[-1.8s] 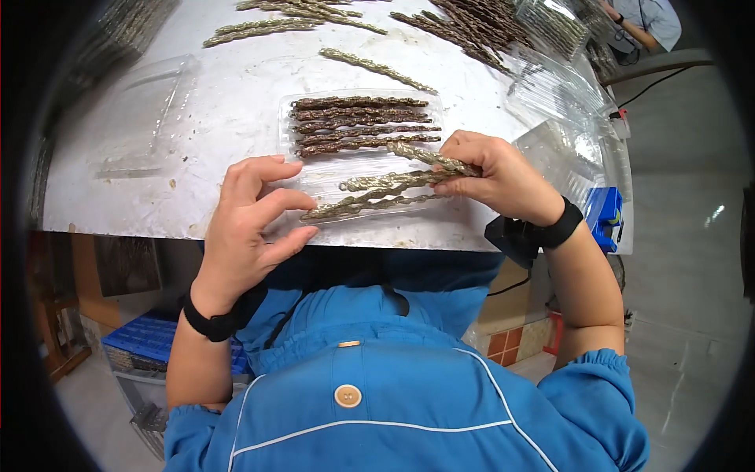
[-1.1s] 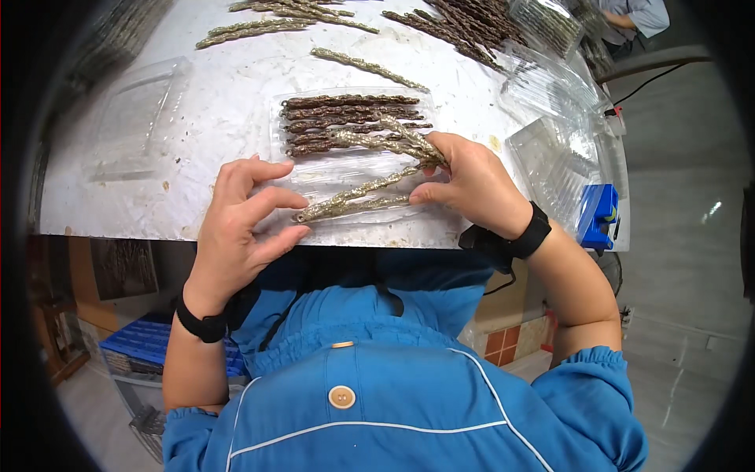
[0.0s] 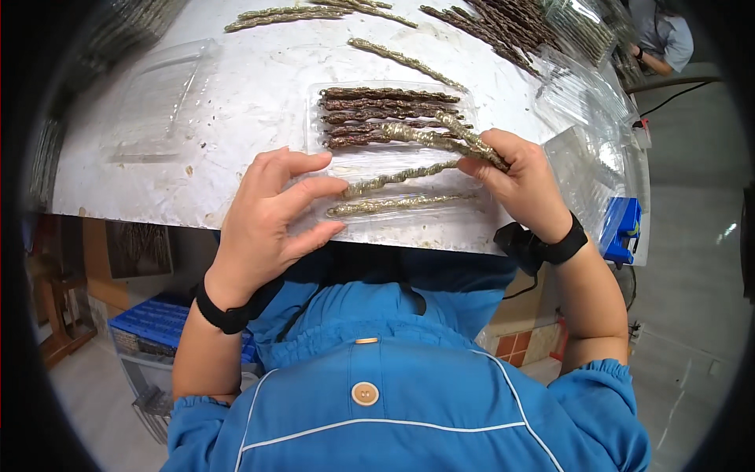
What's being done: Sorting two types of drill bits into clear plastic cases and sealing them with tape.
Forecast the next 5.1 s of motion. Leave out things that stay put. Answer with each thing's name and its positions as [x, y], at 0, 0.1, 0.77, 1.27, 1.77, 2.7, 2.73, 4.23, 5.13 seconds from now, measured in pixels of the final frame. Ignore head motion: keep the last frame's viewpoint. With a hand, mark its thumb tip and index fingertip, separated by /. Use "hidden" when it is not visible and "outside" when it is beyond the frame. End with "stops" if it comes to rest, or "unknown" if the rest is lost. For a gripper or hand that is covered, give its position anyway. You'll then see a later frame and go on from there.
bunch of gold twisted bits: [413, 169] [413, 171] [405, 185] [389, 185] [404, 182] stops
single gold twisted bit: [408, 63] [408, 63] [408, 63] [408, 63] [408, 63] [408, 63] [408, 63] [408, 63] [401, 139]
left hand: [332, 228]/[337, 186] [334, 226]/[339, 188] [323, 222]/[337, 190] [334, 223]/[346, 169] [325, 222]/[337, 178] [330, 218]/[342, 158] [329, 217]/[341, 158] [346, 221]/[355, 194] [344, 218]/[354, 190]
right hand: [467, 171]/[464, 153] [463, 174]/[461, 159] [455, 184]/[454, 169] [427, 179]/[436, 161] [452, 169]/[463, 161] [458, 139]/[457, 130] [472, 135]/[473, 128] [458, 65]/[462, 62] [477, 145]/[475, 139]

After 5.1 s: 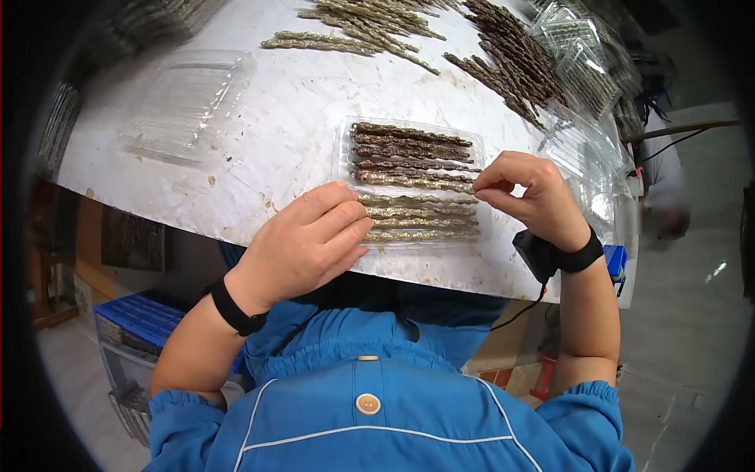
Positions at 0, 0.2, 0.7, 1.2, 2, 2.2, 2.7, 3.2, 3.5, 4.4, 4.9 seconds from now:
pair of gold twisted bits: [319, 42] [319, 42] [319, 42] [319, 42] [340, 66] [333, 64] [402, 89] [430, 220] [436, 226] [452, 198] [433, 202]
left hand: [355, 248]/[368, 223] [353, 248]/[368, 225] [351, 249]/[362, 224] [366, 251]/[368, 228] [356, 248]/[366, 223] [353, 246]/[363, 220] [355, 246]/[366, 219] [343, 244]/[351, 218] [341, 243]/[350, 219] [332, 240]/[359, 226] [332, 242]/[360, 225]
right hand: [482, 193]/[481, 187] [464, 192]/[466, 188] [480, 174]/[480, 168] [422, 78]/[426, 71] [383, 76]/[394, 64] [362, 84]/[376, 69] [449, 71]/[448, 74] [511, 229]/[513, 224] [508, 237]/[520, 229] [508, 213]/[510, 195] [473, 232]/[476, 223]

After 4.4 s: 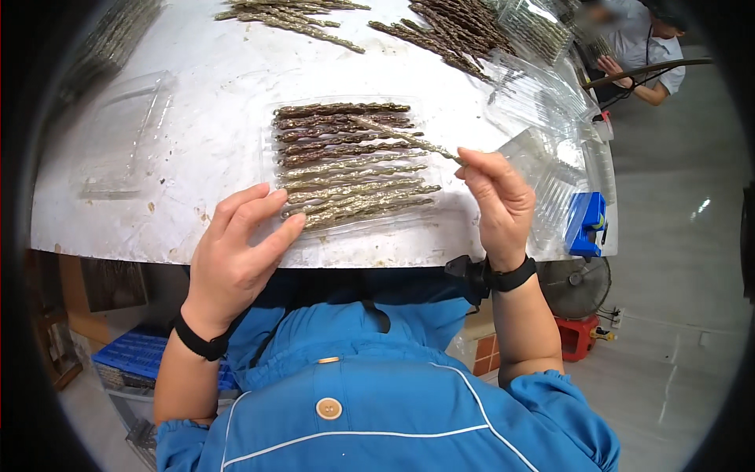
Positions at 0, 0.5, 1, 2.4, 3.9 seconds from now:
pair of gold twisted bits: [383, 172] [367, 181] [362, 185] [362, 197] [363, 199]
left hand: [278, 240]/[299, 221] [279, 243]/[300, 220] [278, 243]/[301, 219] [280, 242]/[303, 208] [277, 236]/[302, 205]
right hand: [460, 176]/[459, 157] [426, 203]/[426, 193] [427, 210]/[424, 203] [431, 188]/[428, 182] [436, 211]/[438, 208]

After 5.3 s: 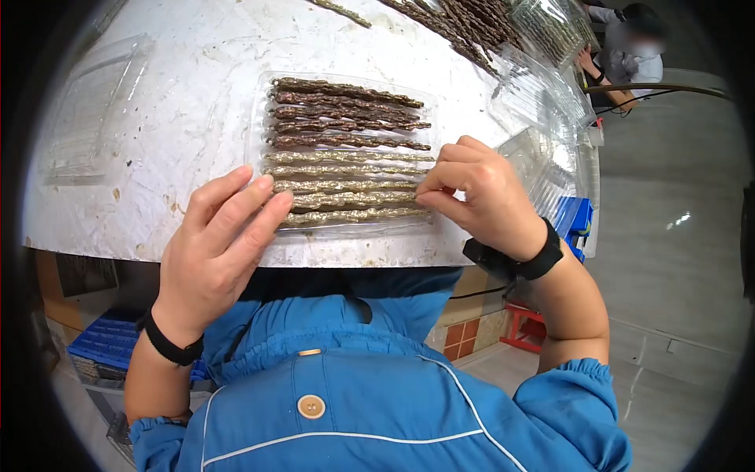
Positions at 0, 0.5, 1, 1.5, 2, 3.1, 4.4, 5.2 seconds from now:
pair of gold twisted bits: [352, 198] [352, 198] [352, 198] [352, 198] [352, 195] [361, 184] stops
left hand: [256, 229]/[284, 198] [259, 228]/[284, 197] [263, 234]/[286, 200] [267, 236]/[282, 201] [266, 236]/[283, 202] [272, 236]/[287, 201] [279, 233]/[289, 197] [272, 227]/[289, 184]
right hand: [426, 198]/[431, 194] [433, 187]/[427, 172] [429, 193]/[426, 177] [414, 202]/[409, 180] [418, 200]/[418, 189] [427, 142]/[431, 142] [396, 142]/[388, 131] [438, 182]/[438, 175]

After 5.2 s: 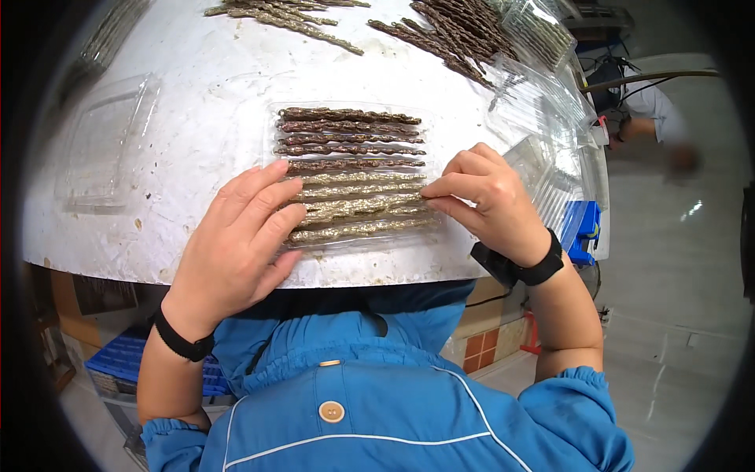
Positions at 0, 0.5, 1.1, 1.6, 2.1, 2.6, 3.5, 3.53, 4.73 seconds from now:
clear plastic lid: [540, 177] [540, 177] [540, 177] [541, 195] [531, 202] [522, 219] [387, 278] [393, 260] [358, 166]
clear plastic lid: hidden hidden hidden hidden hidden [483, 214] [524, 198] stops
left hand: [285, 252]/[297, 213] [279, 252]/[293, 224] [267, 253]/[289, 204] [237, 289]/[249, 254] [334, 315]/[364, 295] [411, 328]/[440, 316] [322, 365]/[279, 317] [315, 378]/[276, 340] [270, 175]/[258, 155]
right hand: [438, 201]/[437, 195] [433, 215]/[435, 210] [550, 200]/[553, 194] [524, 247]/[527, 244] [533, 256]/[536, 256] [519, 267]/[526, 269] [532, 359]/[554, 328] [530, 358]/[554, 315] [438, 160]/[434, 141]

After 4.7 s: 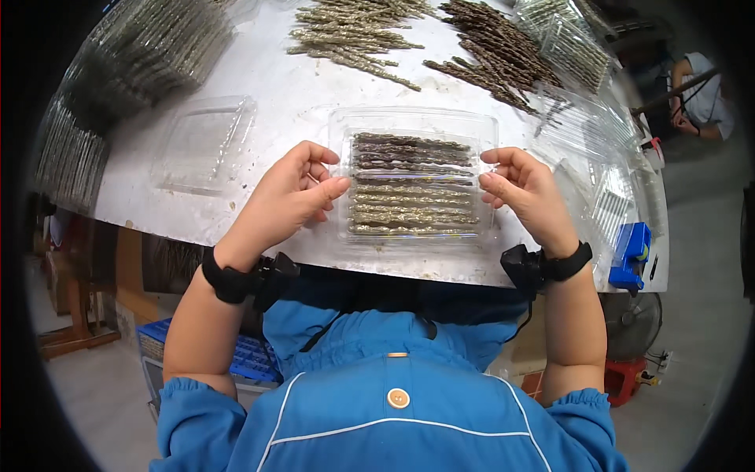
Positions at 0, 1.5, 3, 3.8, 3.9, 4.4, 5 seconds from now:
clear plastic tray of bits: [413, 186] [413, 186] [414, 183] [371, 242] [367, 249] [418, 286] [580, 304]
clear plastic lid: [413, 177] [414, 184] [417, 188] [374, 234] [370, 241] [413, 276] [563, 296]
left hand: [345, 180]/[337, 166] [356, 177]/[343, 133] [356, 135]/[380, 122] [330, 283]/[348, 272] [333, 279]/[352, 266] [383, 285]/[398, 256] [574, 292]/[569, 281]
right hand: [482, 175]/[480, 162] [474, 188]/[486, 146] [478, 167]/[464, 132] [423, 232]/[425, 187] [420, 245]/[426, 198] [466, 291]/[447, 276] [591, 317]/[577, 304]

